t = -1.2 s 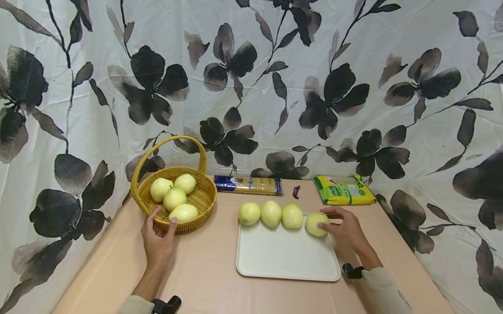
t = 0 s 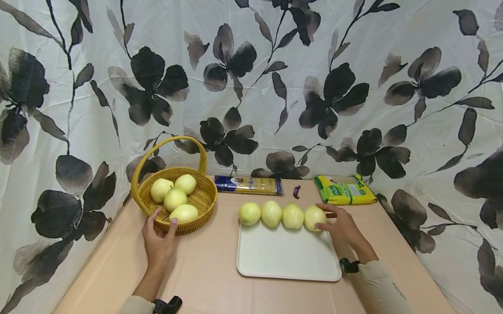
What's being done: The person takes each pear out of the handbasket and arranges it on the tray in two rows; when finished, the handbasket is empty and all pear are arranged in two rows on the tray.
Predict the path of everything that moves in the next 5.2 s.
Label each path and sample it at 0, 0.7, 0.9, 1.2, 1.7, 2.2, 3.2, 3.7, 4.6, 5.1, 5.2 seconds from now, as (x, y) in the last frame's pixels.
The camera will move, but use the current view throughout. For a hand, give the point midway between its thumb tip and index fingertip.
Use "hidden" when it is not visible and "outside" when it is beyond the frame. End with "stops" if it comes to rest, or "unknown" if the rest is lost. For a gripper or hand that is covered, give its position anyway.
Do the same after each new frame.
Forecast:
right hand: (315, 215) (311, 202) (304, 198) (288, 193) (257, 193) (227, 194) (181, 198) (178, 204) (178, 214) (177, 206) (177, 203)

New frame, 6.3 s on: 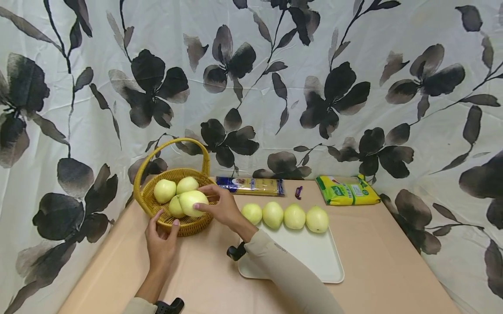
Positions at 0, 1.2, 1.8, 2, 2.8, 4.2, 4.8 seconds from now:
pale yellow-green pear: (193, 203) (234, 222) (249, 234) (252, 238) (255, 241) (249, 241) (250, 240)
right hand: (193, 199) (234, 218) (249, 231) (252, 234) (254, 237) (250, 242) (249, 232)

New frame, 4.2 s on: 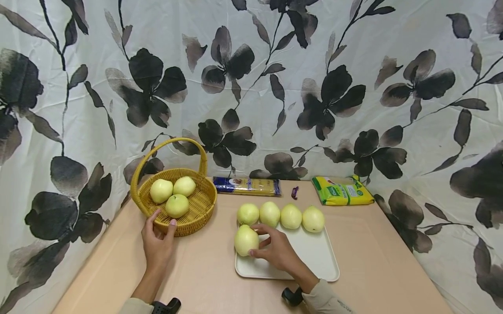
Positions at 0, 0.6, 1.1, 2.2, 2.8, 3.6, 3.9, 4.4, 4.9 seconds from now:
pale yellow-green pear: (177, 206) (177, 206) (177, 206) (177, 206) (177, 206) (177, 206) (177, 207) (176, 202) (175, 195)
right hand: (248, 242) (247, 232) (228, 218) (176, 198) (169, 194) (171, 201) (170, 203) (170, 198) (171, 191)

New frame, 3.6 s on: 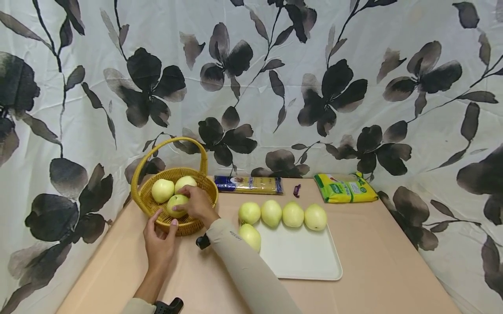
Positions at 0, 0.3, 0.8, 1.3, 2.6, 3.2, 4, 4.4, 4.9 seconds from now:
pale yellow-green pear: (178, 206) (178, 207) (176, 202) (174, 195) (212, 198) (238, 207) (269, 225) (272, 237) (271, 239)
right hand: (171, 201) (171, 202) (170, 197) (171, 191) (210, 194) (238, 204) (269, 220) (272, 231) (272, 231)

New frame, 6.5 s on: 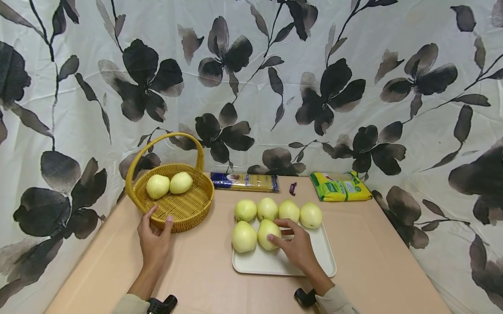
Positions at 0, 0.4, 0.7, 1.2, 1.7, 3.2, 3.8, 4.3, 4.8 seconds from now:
right hand: (270, 231) (272, 232) (272, 225) (249, 211) (211, 199) (179, 179) (178, 179) (176, 183) (179, 185)

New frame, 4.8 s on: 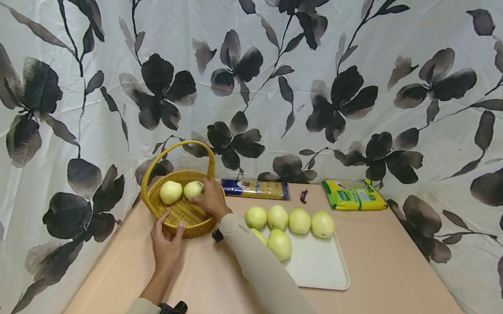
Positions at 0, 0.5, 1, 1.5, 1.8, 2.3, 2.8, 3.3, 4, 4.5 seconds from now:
pale yellow-green pear: (194, 190) (193, 191) (192, 195) (188, 202) (186, 206) (181, 203) (183, 202) (192, 208) (217, 223) (249, 225)
right hand: (191, 190) (189, 191) (187, 195) (184, 202) (181, 206) (176, 204) (177, 204) (186, 212) (212, 228) (245, 228)

